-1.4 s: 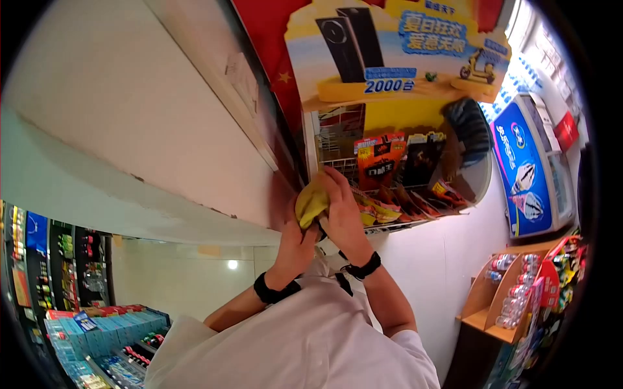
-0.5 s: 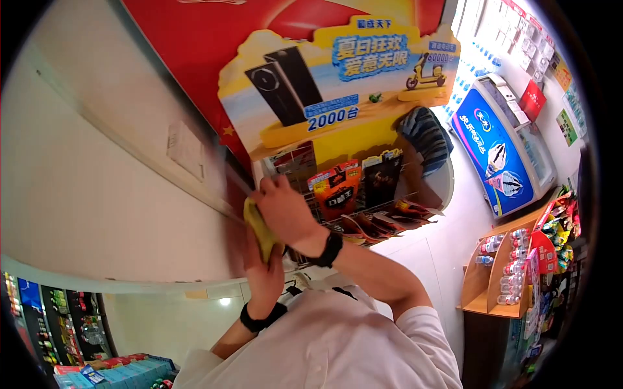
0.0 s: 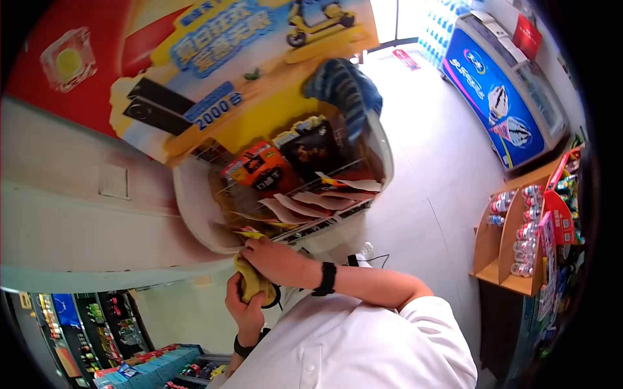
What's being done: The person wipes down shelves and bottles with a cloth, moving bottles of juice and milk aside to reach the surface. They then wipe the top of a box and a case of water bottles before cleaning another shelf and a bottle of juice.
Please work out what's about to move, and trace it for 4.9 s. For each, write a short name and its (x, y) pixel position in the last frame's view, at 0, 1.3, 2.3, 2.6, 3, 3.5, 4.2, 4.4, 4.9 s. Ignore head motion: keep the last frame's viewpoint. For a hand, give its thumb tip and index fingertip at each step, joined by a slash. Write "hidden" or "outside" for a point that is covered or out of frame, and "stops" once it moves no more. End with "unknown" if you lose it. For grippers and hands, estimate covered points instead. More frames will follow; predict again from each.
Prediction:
yellow cleaning cloth: (253, 278) (458, 344) outside outside outside outside outside outside outside
left hand: (258, 288)/(241, 270) (427, 355)/(439, 344) outside outside outside outside outside outside outside
right hand: (257, 264)/(249, 254) (462, 347)/(479, 338) outside outside outside outside outside outside outside

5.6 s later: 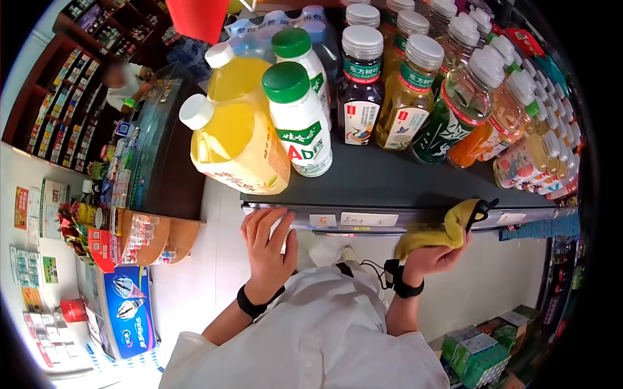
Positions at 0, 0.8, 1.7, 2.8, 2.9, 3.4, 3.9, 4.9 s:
yellow cleaning cloth: (440, 231) (391, 251) (295, 226) (413, 254) (439, 271) (386, 199) stops
white AD milk bottle with green cap: (299, 122) (299, 122) (299, 122) (299, 122) (299, 122) (299, 122) (299, 122) (312, 132)
left hand: (291, 231)/(291, 214) (301, 224)/(298, 213) (285, 234)/(286, 221) (298, 231)/(299, 215) (297, 232)/(299, 214) (301, 235)/(308, 231) (299, 79)/(315, 27) (288, 108)/(300, 57)
right hand: (454, 238)/(456, 219) (393, 254)/(405, 246) (299, 240)/(295, 219) (435, 267)/(440, 253) (460, 283)/(463, 270) (370, 215)/(375, 200) (362, 211)/(369, 194) (357, 215)/(367, 196)

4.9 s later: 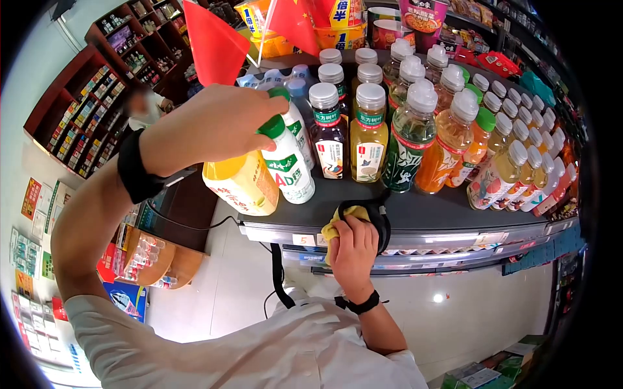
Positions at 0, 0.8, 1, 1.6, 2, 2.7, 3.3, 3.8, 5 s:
yellow cleaning cloth: (352, 222) (348, 223) (350, 223) (352, 222) (350, 224) (339, 231) (324, 225) (347, 224) (498, 229)
large yellow juice bottle with white cap: (241, 182) (244, 179) (241, 175) (247, 179) (249, 177) (260, 174) (264, 175) (243, 174) (243, 174)
left hand: (267, 144)/(278, 109) (228, 141)/(224, 130) (192, 135)/(198, 128) (204, 161)/(233, 149) (248, 199)/(251, 171) (259, 201)/(245, 166) (266, 213)/(247, 162) (281, 278)/(294, 259) (504, 273)/(515, 243)
right hand: (331, 236)/(337, 218) (332, 235)/(336, 219) (332, 235)/(336, 219) (331, 235)/(334, 219) (332, 235)/(336, 218) (338, 234)/(338, 219) (318, 227)/(325, 216) (322, 235)/(322, 219) (496, 236)/(497, 229)

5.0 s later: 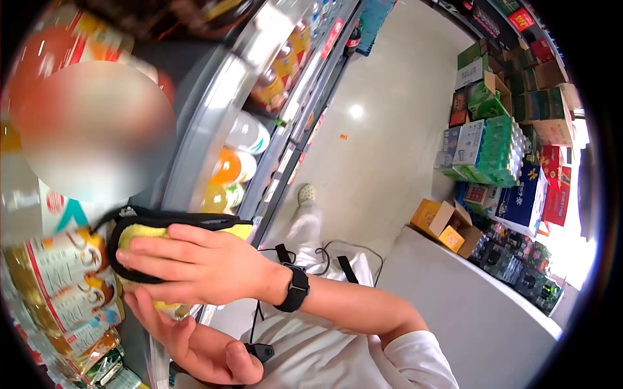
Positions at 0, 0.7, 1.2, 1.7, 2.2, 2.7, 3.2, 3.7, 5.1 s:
yellow cleaning cloth: (170, 243) (409, 4) outside outside outside outside outside outside hidden
left hand: (227, 344)/(172, 307) (428, 76)/(360, 36) (374, 8)/outside outside outside outside outside outside unknown
right hand: (168, 282)/(156, 280) (419, 27)/outside outside outside outside outside outside (464, 18)/(462, 21) outside

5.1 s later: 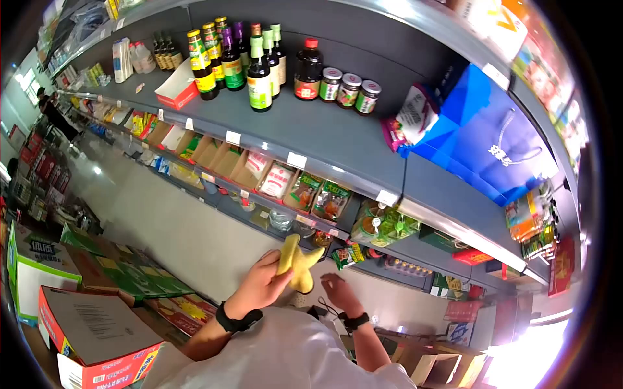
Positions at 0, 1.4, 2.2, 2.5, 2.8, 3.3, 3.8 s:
yellow cleaning cloth: (297, 263) (301, 179) (300, 204) (304, 182) (324, 143) (364, 169) (299, 148)
left hand: (292, 265)/(292, 260) (273, 172)/(291, 162) (259, 182)/(264, 168) (254, 159)/(261, 154) (299, 126)/(305, 110) (350, 178)/(358, 163) (285, 153)/(288, 140)
right hand: (324, 279)/(323, 273) (346, 200)/(351, 188) (350, 220)/(357, 209) (360, 203)/(362, 200) (354, 150)/(362, 136) (364, 180)/(375, 168) (301, 153)/(305, 143)

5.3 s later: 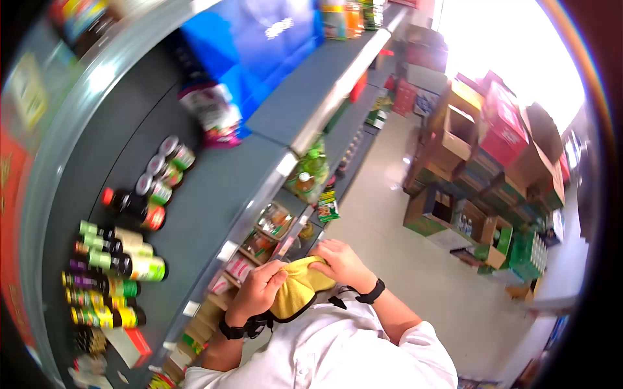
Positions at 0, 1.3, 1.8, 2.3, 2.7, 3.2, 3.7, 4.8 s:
yellow cleaning cloth: (300, 284) (445, 231) (495, 282) (503, 334) (519, 325) (531, 321) (536, 314) (539, 306)
left hand: (287, 271)/(289, 265) (442, 220)/(437, 215) (486, 268)/(486, 265) (501, 268)/(501, 267) (530, 265)/(528, 266) (535, 284)/(533, 284) (537, 294)/(535, 291) (551, 285)/(549, 286)
right hand: (311, 268)/(316, 257) (456, 242)/(458, 251) (502, 296)/(501, 302) (499, 332)/(497, 332) (518, 323)/(515, 326) (531, 323)/(527, 324) (534, 322)/(533, 320) (537, 315)/(536, 313)

